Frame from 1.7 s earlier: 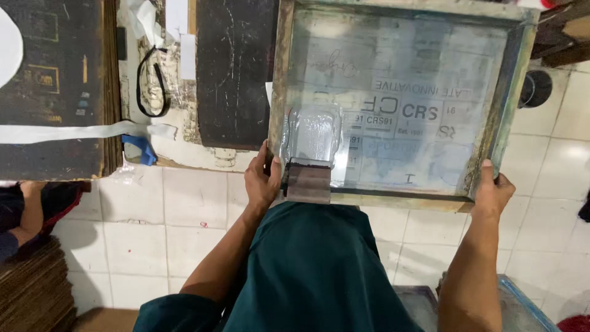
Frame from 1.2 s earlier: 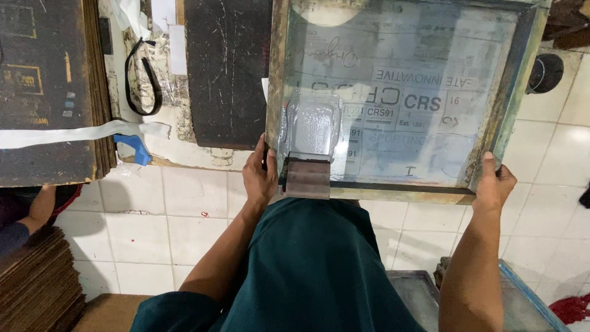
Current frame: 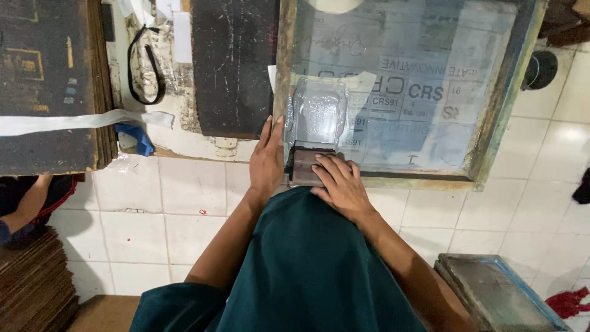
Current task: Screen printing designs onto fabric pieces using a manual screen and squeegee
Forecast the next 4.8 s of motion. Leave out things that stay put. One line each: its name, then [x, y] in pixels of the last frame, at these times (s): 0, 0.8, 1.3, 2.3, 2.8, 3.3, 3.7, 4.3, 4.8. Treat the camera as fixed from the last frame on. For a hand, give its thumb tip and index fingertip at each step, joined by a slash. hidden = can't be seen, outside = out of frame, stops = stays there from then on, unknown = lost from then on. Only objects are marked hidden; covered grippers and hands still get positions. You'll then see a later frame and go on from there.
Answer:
wooden screen printing frame: [402, 85] [402, 80] [403, 79] [407, 83] [406, 89] [408, 83] [489, 43] outside outside
small brown squeegee: [313, 166] [318, 133] [319, 132] [320, 118] [320, 165] [325, 172] [384, 130] [333, 51] [333, 44]
left hand: [279, 143]/[281, 118] [278, 146]/[280, 115] [279, 146]/[280, 116] [279, 147]/[284, 119] [282, 143]/[267, 119] [287, 145]/[276, 125] [353, 90]/[342, 66] [288, 16]/[275, 0] [288, 14]/outside
right hand: [313, 189]/[313, 168] [328, 141]/[321, 132] [330, 140]/[323, 131] [326, 130]/[328, 121] [329, 184]/[322, 164] [476, 140]/[477, 146] [568, 133]/[568, 152] [527, 33]/[543, 52] [525, 29]/[540, 49]

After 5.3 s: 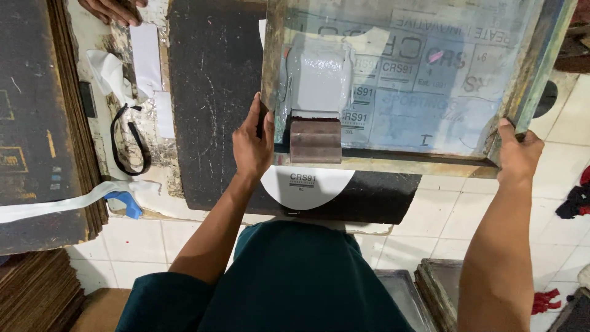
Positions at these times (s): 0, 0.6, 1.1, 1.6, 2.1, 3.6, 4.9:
wooden screen printing frame: [407, 61] [408, 61] [406, 55] [398, 54] [396, 53] [400, 49] [491, 251]
small brown squeegee: [315, 139] [316, 138] [314, 137] [318, 98] [312, 104] [316, 52] [350, 263]
left hand: [269, 117]/[256, 95] [269, 116]/[257, 93] [281, 121]/[257, 89] [275, 122]/[257, 89] [275, 121]/[255, 90] [274, 129]/[253, 88] [343, 222]/[356, 192]
right hand: [505, 119]/[518, 132] [504, 119]/[507, 128] [309, 159]/[308, 137] [330, 113]/[326, 94] [326, 116]/[318, 98] [326, 61]/[331, 52] unknown

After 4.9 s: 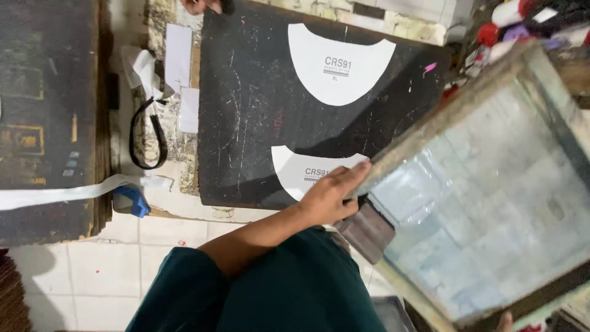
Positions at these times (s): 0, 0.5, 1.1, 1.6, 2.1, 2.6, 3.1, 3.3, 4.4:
wooden screen printing frame: [484, 203] outside [473, 263] [393, 176] [386, 166] [386, 169] [386, 166] [389, 174] [380, 176]
small brown squeegee: [366, 231] outside [354, 291] [303, 243] [303, 236] [304, 237] [304, 235] [304, 235] [354, 186]
left hand: [354, 201]/[367, 167] [391, 293]/[410, 269] [343, 280]/[343, 253] [278, 225]/[264, 198] [278, 220]/[264, 197] [280, 220]/[265, 197] [277, 217]/[265, 195] [278, 216]/[269, 197] [274, 222]/[274, 198]

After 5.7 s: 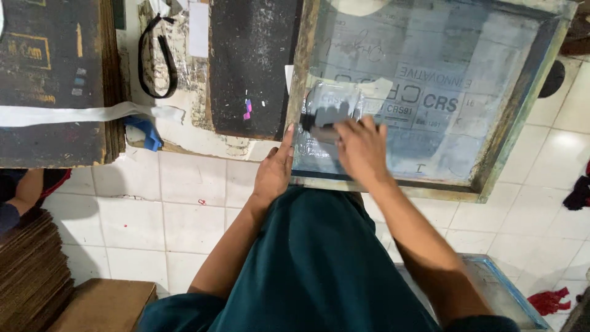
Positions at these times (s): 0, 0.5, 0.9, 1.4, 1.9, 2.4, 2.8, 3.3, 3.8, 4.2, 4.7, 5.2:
wooden screen printing frame: [420, 93] [423, 95] [426, 95] [424, 97] [419, 100] [536, 94] [533, 40] outside outside outside outside outside
small brown squeegee: [332, 131] [331, 142] [331, 143] [331, 156] [327, 171] [425, 173] [398, 133] [343, 73] [341, 68] [339, 65] [348, 39] outside
left hand: [291, 154]/[292, 127] [293, 155]/[292, 129] [292, 156]/[293, 129] [291, 156]/[288, 129] [295, 160]/[287, 139] [409, 137]/[404, 114] [374, 79]/[372, 55] [307, 22]/outside [311, 25]/outside [309, 28]/outside [309, 22]/outside [308, 20]/outside
right hand: [337, 144]/[334, 132] [335, 147]/[330, 139] [337, 154]/[333, 145] [338, 171]/[331, 155] [475, 161]/[478, 168] outside outside/[589, 189] [550, 57]/[560, 81] [540, 55]/[552, 82] [527, 57]/[530, 66] [357, 48]/[357, 30] outside

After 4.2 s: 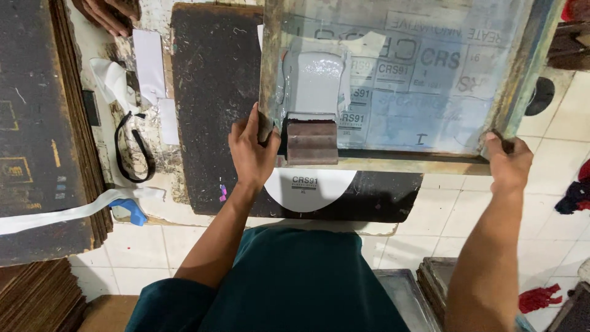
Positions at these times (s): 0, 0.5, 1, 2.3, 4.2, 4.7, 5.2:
wooden screen printing frame: [402, 59] [399, 54] [392, 53] [397, 57] [472, 240] outside [495, 319]
small brown squeegee: [312, 141] [310, 137] [312, 50] [311, 106] [347, 259] outside [372, 329]
left hand: [274, 131]/[255, 106] [274, 127]/[255, 100] [273, 124]/[253, 98] [273, 129]/[256, 98] [351, 222]/[353, 188] [373, 316]/[379, 289] outside/[365, 299]
right hand: [492, 133]/[496, 139] [317, 159]/[317, 140] [334, 68]/[327, 47] [327, 122]/[318, 103] unknown

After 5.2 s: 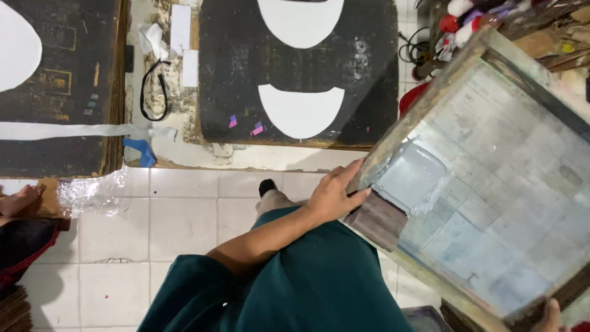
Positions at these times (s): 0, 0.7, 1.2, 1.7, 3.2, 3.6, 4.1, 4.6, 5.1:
wooden screen printing frame: [489, 184] [365, 97] [363, 94] [364, 92] [359, 81] [359, 79] [359, 78] [362, 78] [364, 80]
small brown squeegee: [377, 219] [293, 165] [296, 161] [295, 158] [295, 126] [298, 118] [301, 126] [298, 130] [299, 118]
left hand: [366, 190]/[360, 157] [270, 149]/[255, 132] [272, 146]/[256, 132] [271, 146]/[256, 130] [266, 145]/[263, 120] stops
right hand: [545, 283]/[556, 307] [443, 141]/[455, 157] [439, 137]/[454, 152] [439, 137]/[458, 154] [304, 130]/[297, 121] [306, 122]/[298, 114] [308, 130]/[301, 121] [304, 132]/[299, 125] [306, 125]/[303, 118]

